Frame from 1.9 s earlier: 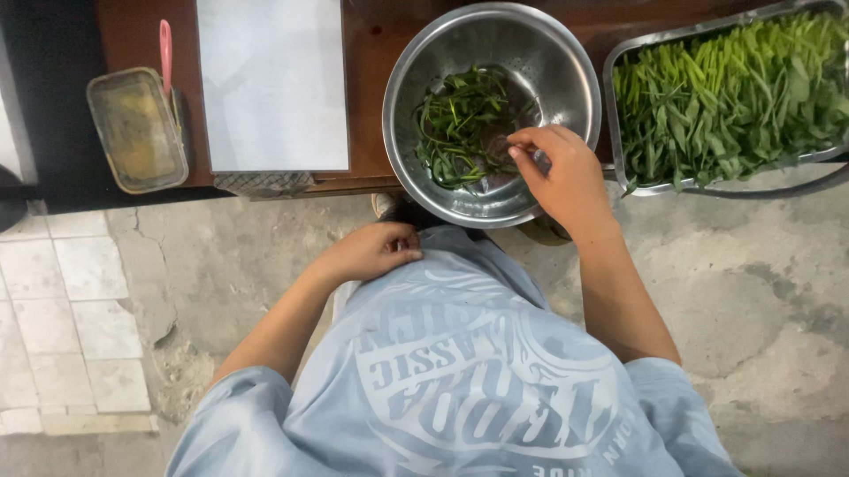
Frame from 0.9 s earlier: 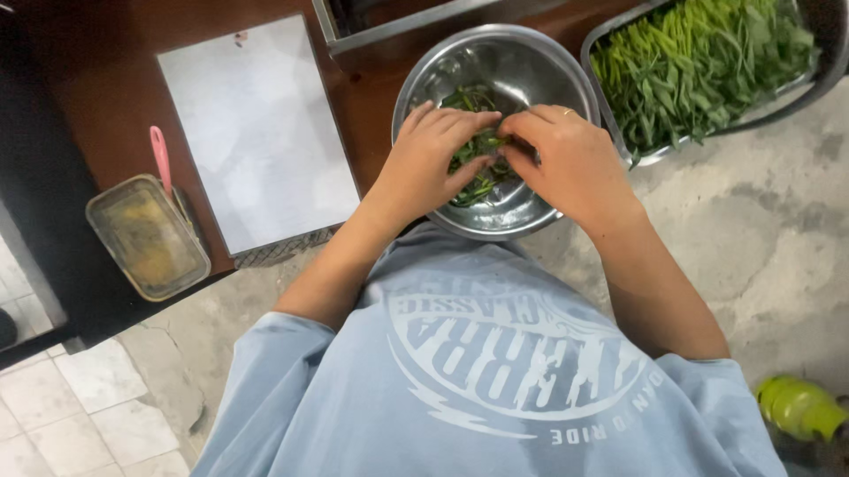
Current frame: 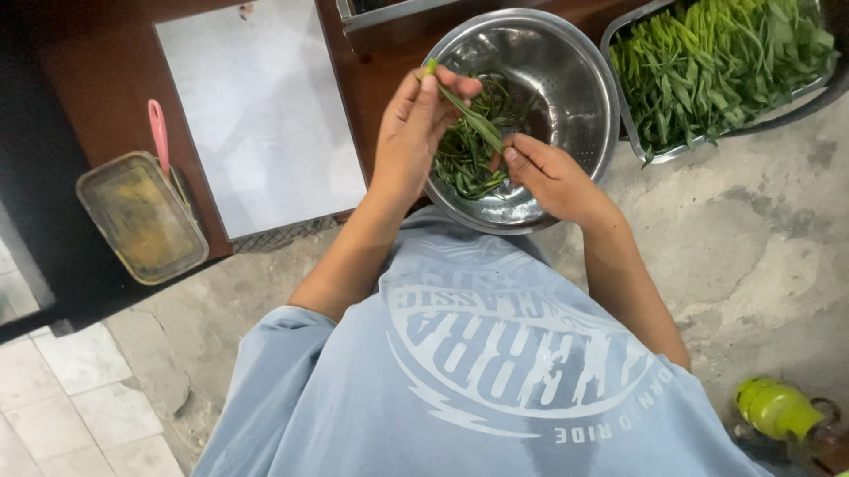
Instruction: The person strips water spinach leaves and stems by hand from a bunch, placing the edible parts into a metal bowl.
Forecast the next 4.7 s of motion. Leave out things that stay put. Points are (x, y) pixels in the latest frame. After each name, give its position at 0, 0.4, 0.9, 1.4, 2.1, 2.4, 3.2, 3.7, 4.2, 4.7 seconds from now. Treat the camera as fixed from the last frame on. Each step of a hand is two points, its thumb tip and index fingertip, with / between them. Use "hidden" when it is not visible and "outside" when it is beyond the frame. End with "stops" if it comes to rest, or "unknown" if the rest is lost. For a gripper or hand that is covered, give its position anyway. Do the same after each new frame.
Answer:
bunch of water spinach stalks: (458, 103) (401, 123) (396, 120) (441, 140) (360, 128) (359, 129) (386, 118) (378, 122) (380, 119) (415, 130)
left hand: (430, 77)/(454, 80) (384, 109)/(414, 117) (390, 116)/(409, 137) (439, 144)/(439, 141) (360, 124)/(369, 133) (359, 124)/(373, 129) (386, 112)/(407, 108) (381, 118)/(399, 122) (383, 118)/(402, 119) (417, 126)/(440, 128)
right hand: (505, 154)/(493, 165) (489, 107)/(491, 95) (461, 94)/(465, 83) (465, 186)/(456, 175) (426, 120)/(440, 106) (422, 102)/(425, 95) (430, 143)/(444, 132) (464, 174)/(465, 169) (460, 167)/(457, 160) (448, 156)/(430, 139)

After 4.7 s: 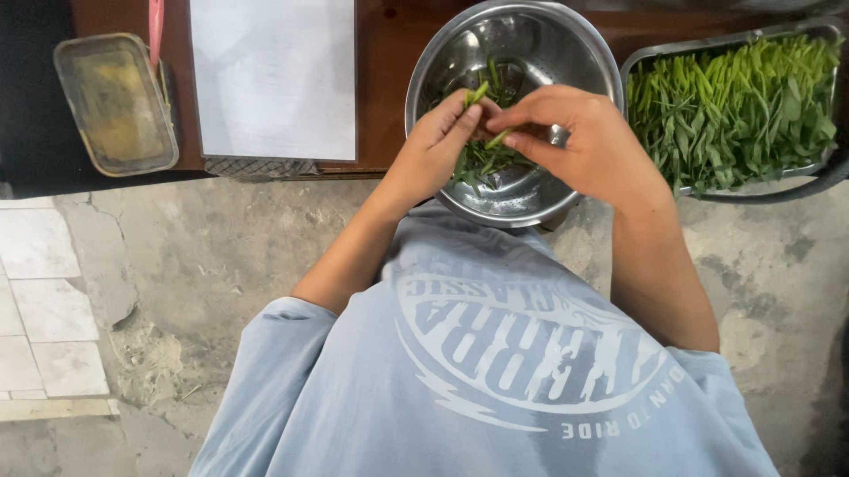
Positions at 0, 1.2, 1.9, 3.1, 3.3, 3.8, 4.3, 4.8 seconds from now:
bunch of water spinach stalks: (471, 113) (380, 104) (408, 108) (463, 124) (448, 116) (467, 120) (427, 100) (428, 107)
left hand: (476, 108)/(496, 116) (360, 70)/(383, 82) (395, 82)/(416, 92) (458, 109)/(477, 107) (448, 108)/(466, 109) (478, 118)/(485, 103) (429, 85)/(447, 91) (436, 93)/(449, 92)
right hand: (508, 147)/(495, 126) (464, 101)/(470, 82) (531, 104)/(528, 90) (519, 110)/(518, 102) (538, 104)/(533, 97) (536, 110)/(533, 96) (517, 128)/(519, 120) (483, 117)/(474, 97)

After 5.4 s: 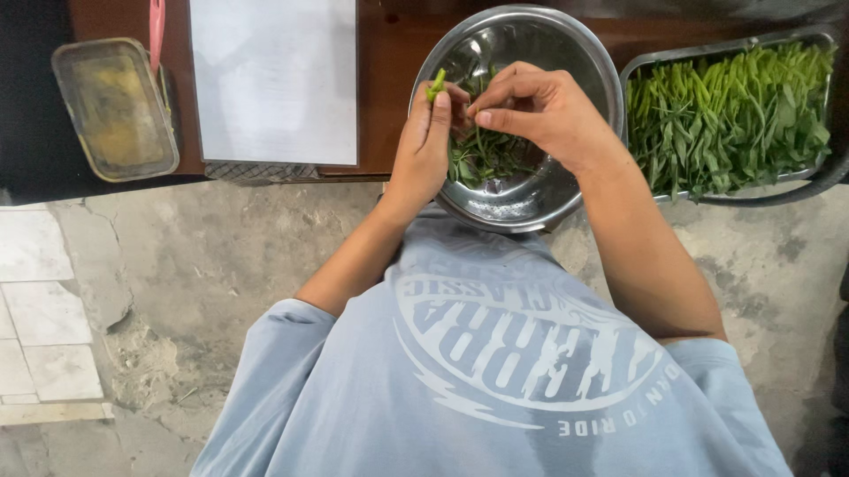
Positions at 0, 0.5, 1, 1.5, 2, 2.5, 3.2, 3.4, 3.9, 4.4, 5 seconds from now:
bunch of water spinach stalks: (440, 109) (427, 122) (427, 120) (475, 119) (469, 118) (415, 115) (466, 124) (477, 126) (484, 149) (459, 125) (466, 126)
left hand: (444, 97)/(464, 99) (421, 93)/(439, 107) (430, 94)/(445, 98) (487, 118)/(492, 100) (473, 113)/(478, 100) (410, 92)/(428, 101) (483, 114)/(493, 104) (501, 117)/(502, 117) (486, 109)/(496, 131) (471, 117)/(483, 113) (467, 117)/(494, 111)
right hand: (481, 123)/(476, 113) (474, 132)/(465, 107) (494, 108)/(494, 99) (497, 119)/(492, 105) (469, 160)/(471, 102) (486, 154)/(481, 139) (530, 128)/(525, 120) (520, 133)/(513, 122) (507, 142)/(510, 123) (548, 120)/(547, 109) (488, 137)/(490, 120)

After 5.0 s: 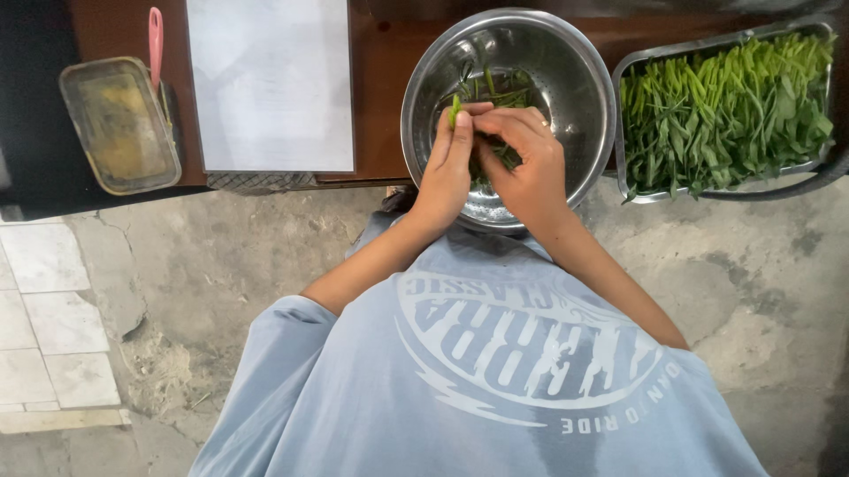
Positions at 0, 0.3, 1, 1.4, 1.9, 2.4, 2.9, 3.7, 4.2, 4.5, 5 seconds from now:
bunch of water spinach stalks: (459, 127) (421, 118) (438, 125) (452, 124) (449, 124) (425, 122) (448, 136) (459, 139) (402, 118) (428, 122) (424, 119)
left hand: (460, 118)/(486, 112) (420, 107)/(437, 114) (444, 110)/(453, 115) (457, 110)/(469, 114) (448, 109)/(455, 106) (426, 102)/(437, 106) (451, 108)/(463, 116) (464, 121)/(480, 114) (401, 92)/(416, 97) (436, 112)/(447, 116) (432, 106)/(445, 112)
right hand: (480, 137)/(481, 120) (521, 128)/(517, 112) (491, 117)/(491, 108) (480, 127)/(473, 109) (465, 141)/(464, 130) (496, 130)/(487, 120) (540, 100)/(535, 89) (489, 180)/(480, 171) (486, 176)/(482, 164) (474, 181)/(475, 164) (526, 111)/(528, 94)

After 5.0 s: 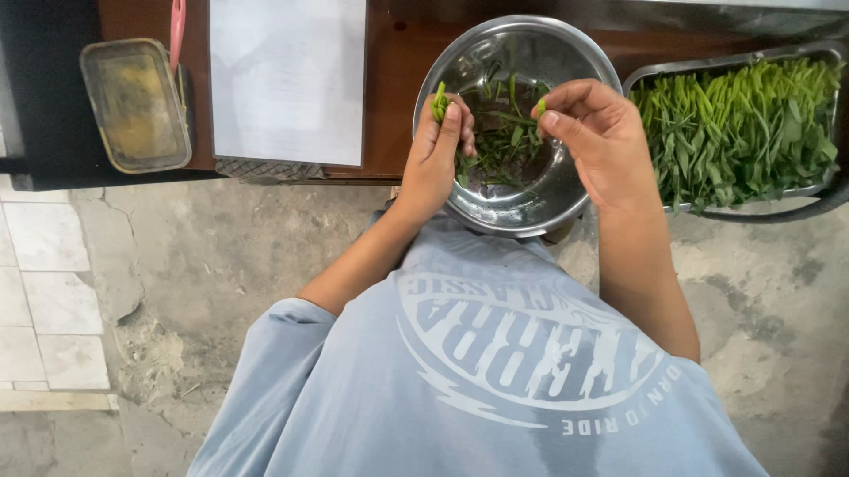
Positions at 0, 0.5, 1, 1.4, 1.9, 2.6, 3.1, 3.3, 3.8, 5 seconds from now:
bunch of water spinach stalks: (446, 122) (479, 129) (504, 138) (643, 184) (645, 206) (679, 188) (790, 111) (795, 105) (793, 111) hidden
left hand: (454, 109)/(467, 116) (484, 124)/(495, 125) (508, 106)/(524, 121) (655, 195)/(644, 192) (668, 218)/(661, 208) (681, 214)/(682, 183) (676, 211)/(672, 215) (669, 219)/(662, 219) (662, 233)/(662, 222) (496, 111)/(495, 77)
right hand: (548, 119)/(551, 101) (495, 135)/(508, 129) (509, 186)/(498, 160) (629, 223)/(657, 166) (625, 226)/(618, 188) (690, 190)/(672, 184) (759, 115)/(778, 110) (764, 112)/(788, 101) (788, 119)/(793, 103) (524, 118)/(524, 112)

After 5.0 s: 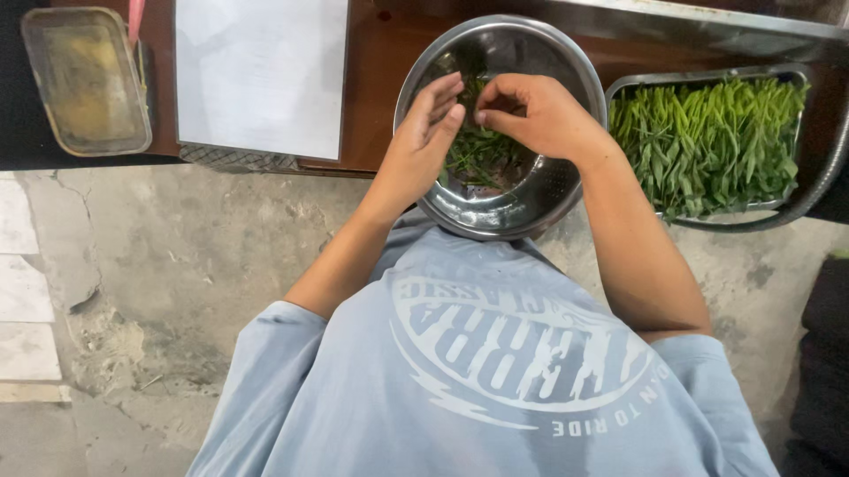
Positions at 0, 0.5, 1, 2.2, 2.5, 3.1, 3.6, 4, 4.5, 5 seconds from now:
small bunch of water spinach sprigs: (478, 119) (492, 114) (438, 98) (492, 106) (500, 105) (499, 118) (493, 125) (462, 128) (457, 134) (487, 143)
left hand: (457, 110)/(457, 77) (488, 117)/(494, 97) (431, 77)/(438, 81) (483, 105)/(486, 75) (489, 110)/(487, 81) (498, 121)/(506, 83) (493, 116)/(517, 126) (454, 90)/(471, 104) (445, 92)/(463, 108) (481, 106)/(503, 119)
right hand: (486, 118)/(486, 112) (487, 121)/(501, 96) (488, 161)/(487, 142) (511, 125)/(503, 113) (523, 117)/(516, 104) (498, 129)/(488, 116) (496, 139)/(485, 132) (545, 126)/(538, 113) (520, 127)/(522, 119) (523, 151)/(525, 146)

